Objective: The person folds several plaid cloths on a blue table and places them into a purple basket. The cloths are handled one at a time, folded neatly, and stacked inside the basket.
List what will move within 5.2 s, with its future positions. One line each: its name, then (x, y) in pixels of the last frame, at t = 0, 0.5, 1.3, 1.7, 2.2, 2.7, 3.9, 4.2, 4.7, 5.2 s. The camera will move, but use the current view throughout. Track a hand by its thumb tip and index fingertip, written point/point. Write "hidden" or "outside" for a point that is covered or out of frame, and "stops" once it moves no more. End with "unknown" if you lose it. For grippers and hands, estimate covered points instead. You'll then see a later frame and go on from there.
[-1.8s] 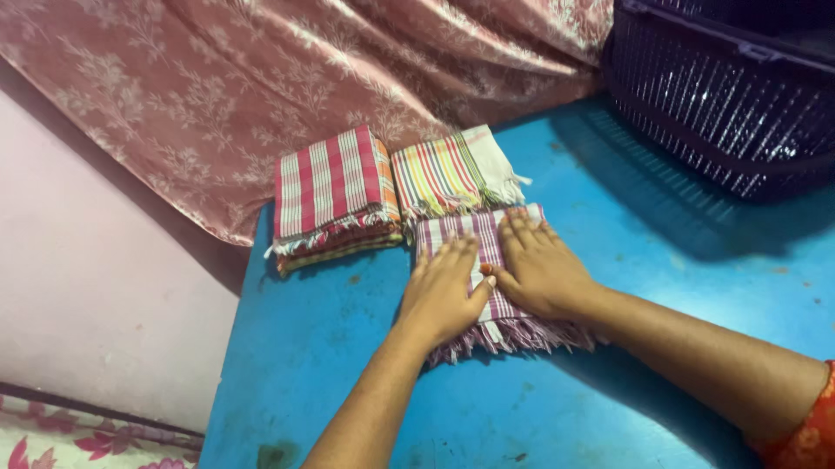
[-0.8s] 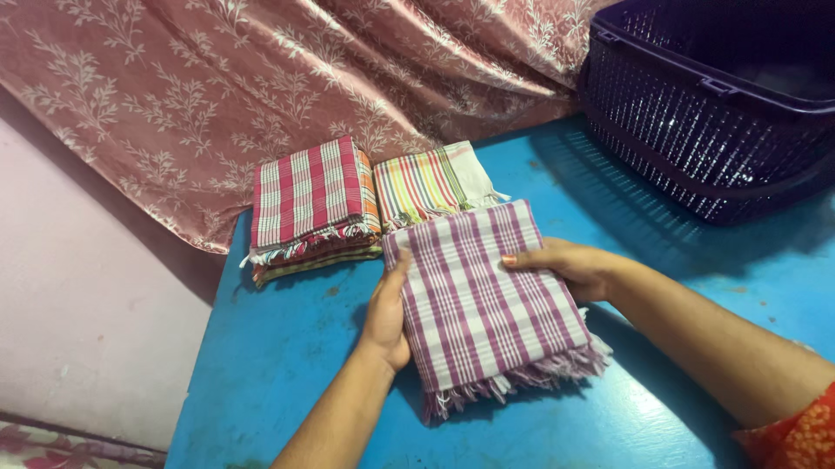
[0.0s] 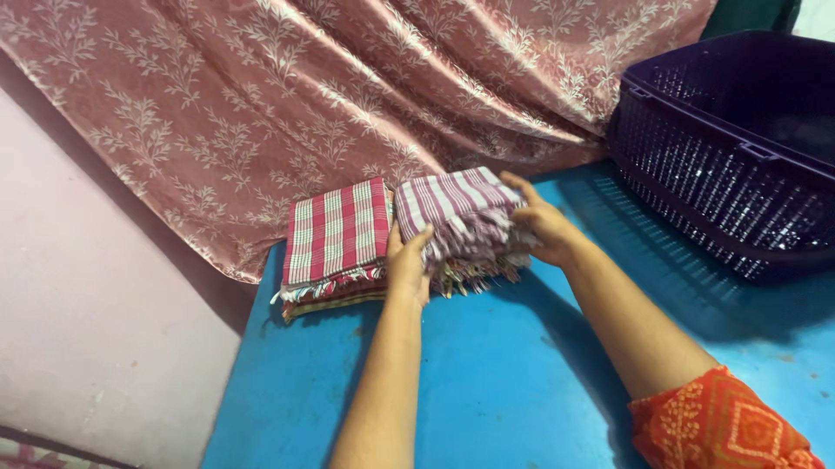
purple and white plaid cloth: (459, 212) (451, 204) (449, 212) (455, 218) (504, 262) (604, 375) (598, 366) (582, 370) stops
white cloth with multicolored stripes: (470, 271) (470, 271) hidden hidden hidden (521, 445) outside hidden hidden hidden
left hand: (427, 228)/(410, 210) (423, 236)/(420, 208) (462, 280)/(439, 228) (459, 283)/(439, 228) (507, 292)/(496, 270) (622, 319)/(599, 303) (564, 278)/(528, 303) stops
right hand: (513, 220)/(502, 179) (480, 217)/(476, 201) (474, 230)/(475, 215) (505, 203)/(492, 223) (545, 250)/(541, 262) (643, 338)/(645, 304) (594, 410)/(569, 359) (581, 384)/(581, 313) (582, 391)/(586, 315) (585, 389)/(607, 310)

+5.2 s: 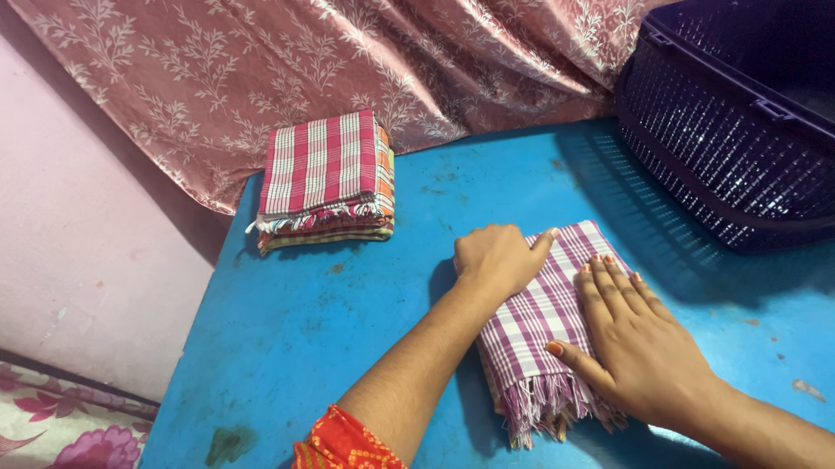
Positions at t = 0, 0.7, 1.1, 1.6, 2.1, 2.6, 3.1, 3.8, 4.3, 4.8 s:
purple and white plaid cloth: (555, 322) (555, 322) (580, 316) (594, 289) (608, 264) stops
red and white plaid cloth: (318, 167) (318, 167) (318, 167) (318, 167) (318, 167) (318, 167) (330, 188) (410, 331) (447, 379) (450, 403)
orange plaid cloth: (382, 169) (382, 169) (382, 169) (382, 169) (382, 169) (382, 169) (400, 251) (434, 416) (457, 396) (457, 396)
green and maroon checked cloth: (326, 237) (326, 237) (326, 237) (326, 237) (326, 237) (326, 237) (344, 261) (439, 459) outside outside
left hand: (553, 233)/(511, 260) (548, 228)/(509, 257) (551, 230)/(507, 261) (340, 147)/(332, 149) (196, 203)/(241, 194) (246, 194)/(270, 216) (275, 209)/(274, 201) (332, 395)/(314, 342) (238, 391)/(273, 333) (358, 363)/(322, 317)
right hand: (558, 342)/(591, 269) (569, 383)/(534, 316) (562, 415)/(504, 380) (556, 381)/(510, 348) (455, 387)/(453, 308) (394, 158)/(394, 170) (374, 177)/(369, 165) (488, 315)/(466, 288) (556, 285)/(513, 273) (522, 330)/(482, 305)

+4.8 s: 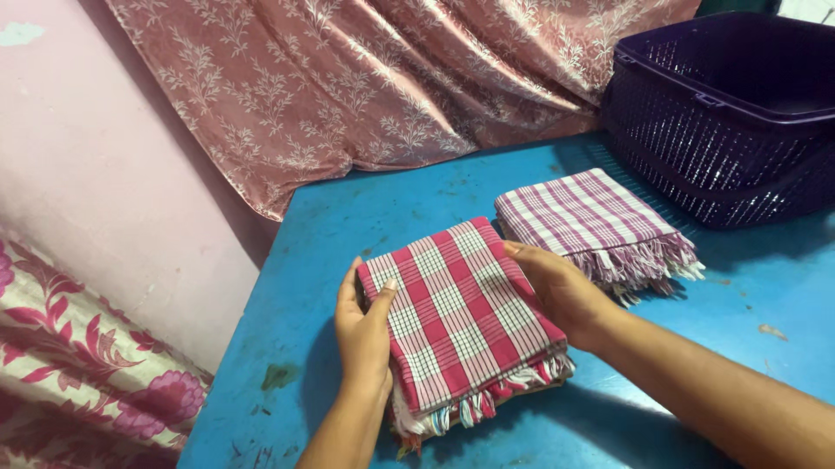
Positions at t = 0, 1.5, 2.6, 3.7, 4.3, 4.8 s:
purple and white plaid cloth: (590, 224) (590, 224) (590, 224) (584, 165) (413, 179) (394, 172)
red and white plaid cloth: (461, 317) (400, 217) (404, 221) (404, 221) hidden hidden
left hand: (391, 282)/(364, 256) (375, 222)/(358, 209) (420, 204)/(410, 178) (564, 166)/(539, 158) (371, 191)/(369, 159) (342, 194)/(342, 158)
right hand: (510, 249)/(484, 244) (431, 217)/(434, 201) (463, 166)/(468, 149) (642, 150)/(621, 175) (468, 140)/(441, 175) (455, 145)/(437, 157)

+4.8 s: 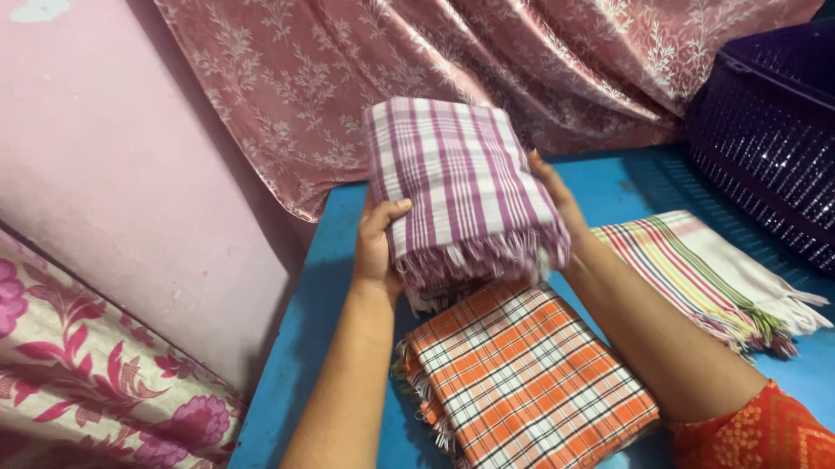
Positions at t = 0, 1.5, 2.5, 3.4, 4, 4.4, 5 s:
purple and white plaid cloth: (459, 189) (482, 284) stops
white cloth with multicolored stripes: (698, 280) (698, 280) (557, 128) (459, 208) (466, 203) (466, 203) hidden
orange plaid cloth: (526, 378) (526, 378) (526, 378) (526, 378) (531, 387) (531, 370) (469, 178)
left hand: (402, 208)/(402, 167) (480, 207)/(486, 186) (477, 174)/(453, 150) (432, 215)/(400, 204) (512, 330)/(501, 286) (538, 313)/(536, 253) (407, 173)/(425, 168)
right hand: (530, 164)/(500, 173) (723, 260)/(758, 249) (612, 112)/(583, 131) (537, 218)/(538, 211) (551, 327)/(541, 285) (552, 324)/(557, 279) (552, 156)/(546, 114)

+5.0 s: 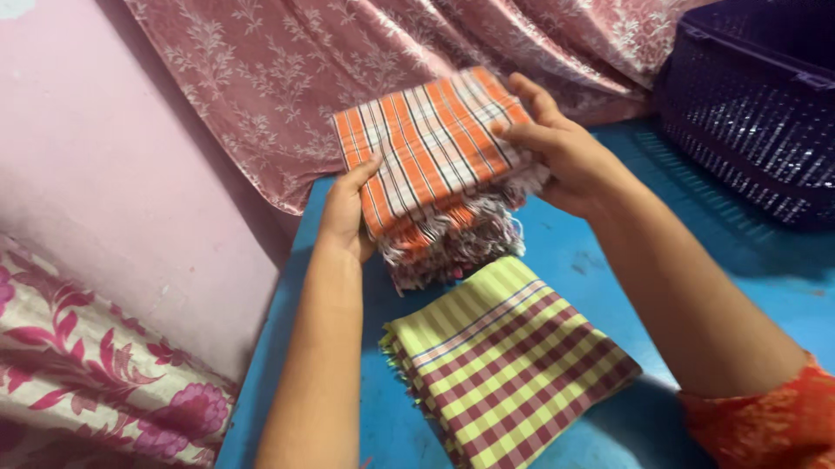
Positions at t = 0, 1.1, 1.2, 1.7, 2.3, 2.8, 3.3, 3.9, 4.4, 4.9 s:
purple and white plaid cloth: (457, 258) (457, 258) (457, 258) (457, 258) (457, 258) (457, 258) (457, 258) (453, 266) (456, 284) (407, 362)
orange plaid cloth: (434, 154) (430, 176) (430, 176) (430, 176) (430, 176) (430, 176) (430, 176) (441, 236) (445, 252) (382, 339)
green and maroon checked cloth: (509, 365) (509, 365) (509, 365) (523, 370) (517, 136) (422, 143) (419, 156) (428, 165) (433, 176) (371, 250)
left hand: (375, 155)/(394, 149) (409, 197)/(387, 209) (473, 256)/(442, 268) (501, 316)/(479, 294) (434, 161)/(446, 143) (353, 169)/(352, 145) (352, 167)/(352, 144) (328, 186)/(354, 185) (372, 221)/(385, 205) (370, 265)/(380, 251)
right hand: (514, 125)/(507, 85) (505, 195)/(524, 204) (518, 232)/(545, 251) (561, 323)/(543, 293) (666, 87)/(570, 46) (487, 131)/(478, 99) (484, 150)/(482, 140) (515, 145)/(488, 160) (505, 206)/(480, 215) (464, 259)/(423, 261)

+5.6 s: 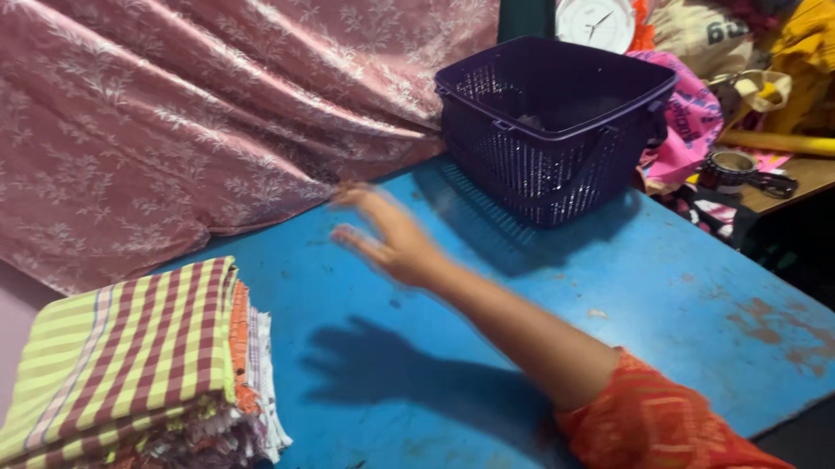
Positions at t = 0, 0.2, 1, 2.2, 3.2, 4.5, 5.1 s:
green and maroon checked cloth: (130, 358) (130, 358) (130, 358) (130, 358) (130, 358) (159, 371) (172, 371)
purple plastic basket: (553, 126) (553, 126) (541, 134) (445, 296) (471, 277) (369, 281) (369, 281)
left hand: (119, 314)/(113, 299) (46, 183)/(43, 159) (480, 125)/(460, 106) (294, 231)/(348, 186) (296, 361)/(276, 304) (53, 425)/(37, 441) (48, 422)/(32, 414)
right hand: (338, 236)/(338, 208) (549, 73)/(553, 58) (700, 102)/(650, 126) (541, 191)/(549, 172) (522, 355)/(512, 337) (207, 355)/(200, 295) (182, 316)/(204, 267)

